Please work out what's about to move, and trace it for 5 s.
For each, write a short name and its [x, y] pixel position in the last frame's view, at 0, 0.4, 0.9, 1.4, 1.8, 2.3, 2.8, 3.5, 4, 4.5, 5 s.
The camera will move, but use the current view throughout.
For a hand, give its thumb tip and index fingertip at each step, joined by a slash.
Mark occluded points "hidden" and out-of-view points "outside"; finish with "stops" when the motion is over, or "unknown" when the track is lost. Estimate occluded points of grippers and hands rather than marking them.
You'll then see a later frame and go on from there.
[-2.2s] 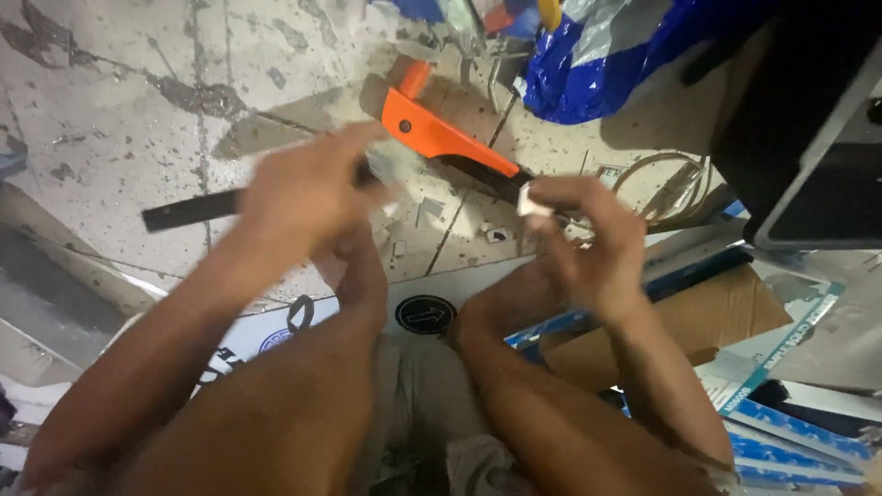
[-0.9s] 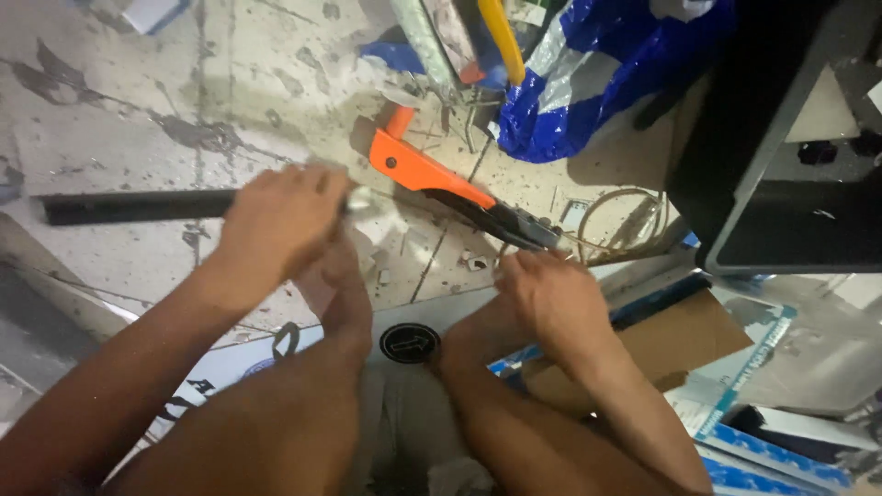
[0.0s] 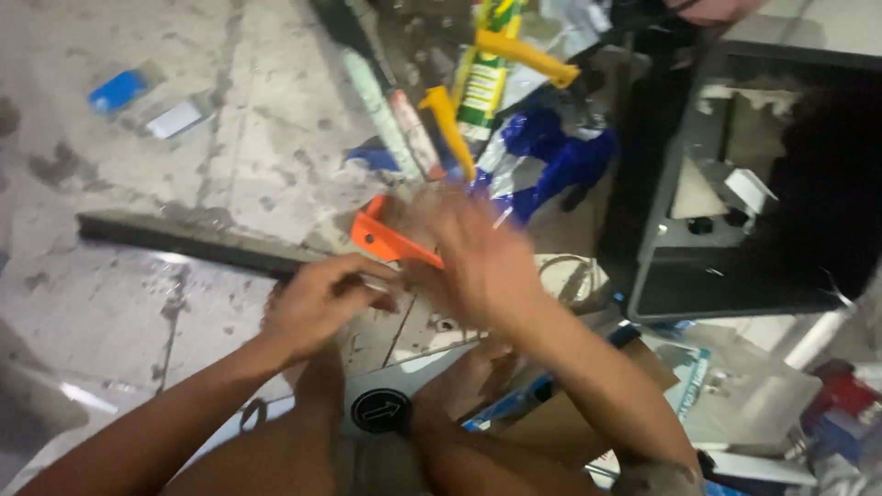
small silver metal bracket: [378, 284] [369, 277] [352, 217] [393, 165] [426, 149] [488, 167] [497, 185] [500, 188] [476, 185] [456, 190] [452, 190]
yellow-handled tin snips: [448, 85] [448, 85] [476, 171] [456, 260] [474, 298] [496, 308] [498, 314] [488, 311] [481, 301] [475, 301] [469, 295]
left hand: [379, 301]/[398, 280] [361, 296]/[376, 273] [356, 232]/[350, 215] [387, 184]/[386, 159] [425, 175]/[430, 145] [473, 182]/[478, 165] [480, 196]/[485, 186] [472, 208]/[473, 204] [464, 203]/[463, 193] [445, 204]/[450, 189] [442, 205]/[441, 200]
right hand: [410, 266]/[418, 207] [434, 155]/[513, 19] [469, 242]/[538, 157] [455, 317]/[446, 295] [458, 359]/[454, 312] [463, 359]/[465, 315] [465, 356]/[469, 321] [460, 350]/[466, 328] [457, 327]/[470, 317] [453, 334]/[459, 308] [456, 320]/[469, 295]

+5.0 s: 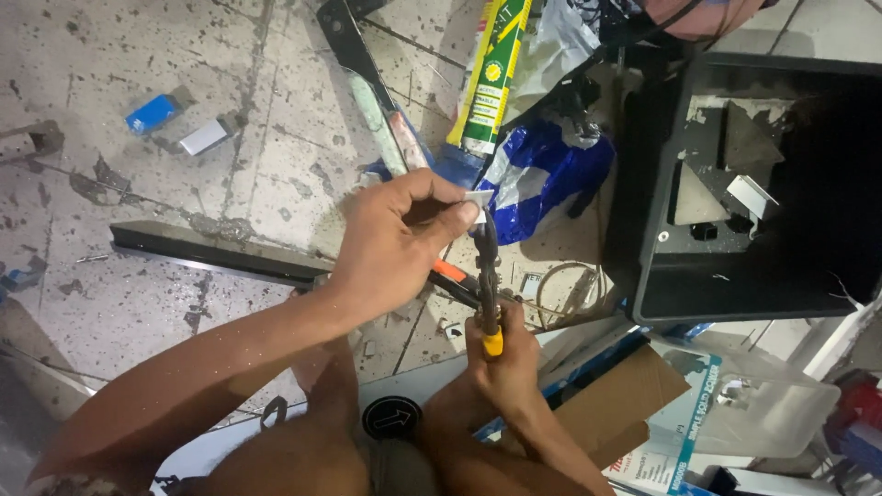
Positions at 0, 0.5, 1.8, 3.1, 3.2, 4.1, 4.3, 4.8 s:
small silver metal bracket: [477, 204] [479, 222] [481, 255] [477, 263] [476, 260] [354, 239] [320, 259] [349, 333]
yellow-handled tin snips: [489, 303] [490, 311] [486, 330] [482, 331] [480, 329] [560, 225] [548, 227] [513, 233]
left hand: [468, 217]/[467, 212] [466, 225]/[449, 242] [470, 260]/[449, 275] [469, 265]/[445, 279] [467, 263]/[443, 275] [355, 251]/[345, 212] [322, 273]/[319, 245] [348, 332]/[340, 299]
right hand: [476, 328]/[489, 303] [468, 353]/[472, 298] [466, 374]/[468, 309] [458, 368]/[469, 317] [458, 365]/[468, 326] [522, 224]/[593, 220] [483, 226]/[507, 213] [347, 336]/[351, 324]

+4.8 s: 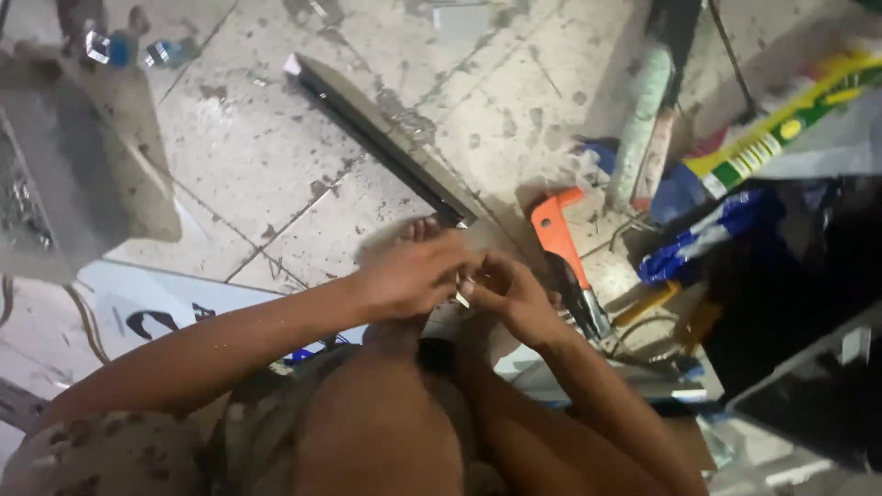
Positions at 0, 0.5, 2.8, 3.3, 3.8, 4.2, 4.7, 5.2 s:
black metal angle profile: [379, 145] [363, 170] [298, 136] [290, 140] [266, 160] stops
small silver metal bracket: [464, 289] hidden [491, 280] stops
small metal bracket with blue film: hidden hidden hidden hidden hidden [206, 80] [450, 232] [411, 162]
left hand: [459, 284]/[468, 248] [421, 189]/[421, 168] [413, 119]/[390, 94] [401, 107]/[371, 102] [245, 111]/[242, 85] [209, 78]/[121, 33] [424, 233]/[447, 207] [348, 231]/[351, 192]
right hand: [462, 291]/[466, 278] [467, 297]/[461, 290] [476, 248]/[472, 227] [485, 285]/[486, 277] [551, 269]/[602, 256] [576, 266]/[618, 267] [430, 255]/[442, 224] [411, 166]/[401, 148]

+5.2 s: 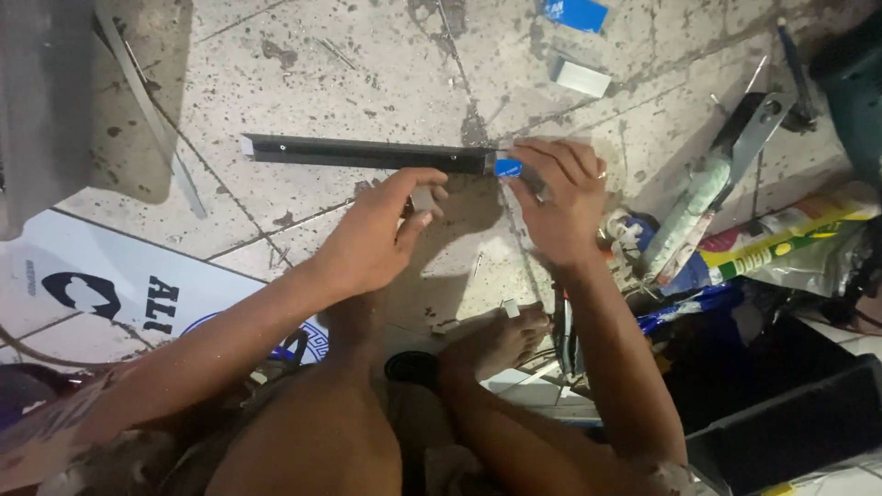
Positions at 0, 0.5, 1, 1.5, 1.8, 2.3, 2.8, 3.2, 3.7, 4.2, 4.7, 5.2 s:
black metal angle profile: [369, 156] [369, 156] [392, 143] [388, 144] [391, 143] [389, 145] [385, 144] [383, 148] [378, 151] [373, 140] [430, 208] [429, 219]
orange hand rivet gun: [564, 303] [564, 303] [564, 303] [564, 303] [564, 303] [564, 303] [564, 303] [564, 303] [564, 303] [630, 302] [630, 304] [628, 250]
small metal bracket with blue film: [507, 167] [530, 154] [516, 167] [512, 167] [518, 173] [520, 170] [520, 165] [515, 164] [511, 166] [512, 155] [577, 189] [584, 199]
left hand: [422, 215]/[436, 174] [489, 173]/[507, 131] [507, 183]/[529, 114] [509, 185]/[516, 143] [511, 175]/[515, 150] [508, 176]/[517, 158] [515, 173]/[512, 152] [491, 164]/[504, 149] [475, 158]/[500, 151] [479, 173]/[486, 143] [550, 216]/[531, 172] [538, 209]/[526, 181]
right hand: [501, 169]/[507, 149] [494, 208]/[507, 173] [509, 177]/[515, 161] [510, 172]/[517, 158] [507, 183]/[533, 158] [528, 170]/[527, 151] [519, 165]/[524, 148] [512, 165]/[520, 144] [505, 167]/[513, 151] [578, 293]/[630, 280] [607, 338]/[601, 325] [572, 277]/[585, 274]

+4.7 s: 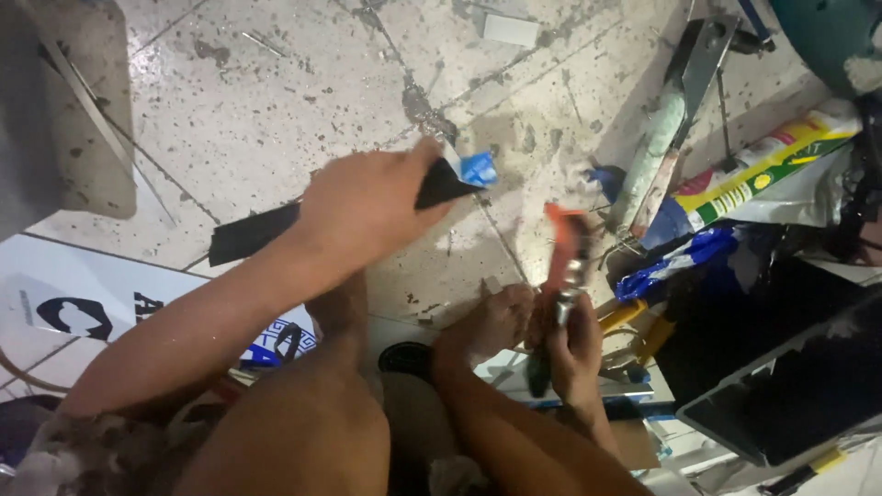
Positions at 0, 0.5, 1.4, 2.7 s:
black metal angle profile: [345, 211] [328, 220] [324, 221] [297, 204]
orange hand rivet gun: [562, 282] [541, 227] [554, 196] [503, 222]
small metal bracket with blue film: [477, 169] [478, 180] [457, 174] [452, 166]
left hand: [449, 204]/[428, 158] [429, 199]/[419, 170] [414, 206]/[417, 163] [413, 186]/[399, 146]
right hand: [550, 321]/[545, 307] [505, 261]/[516, 257] [518, 247]/[538, 231] [721, 147]/[738, 143]

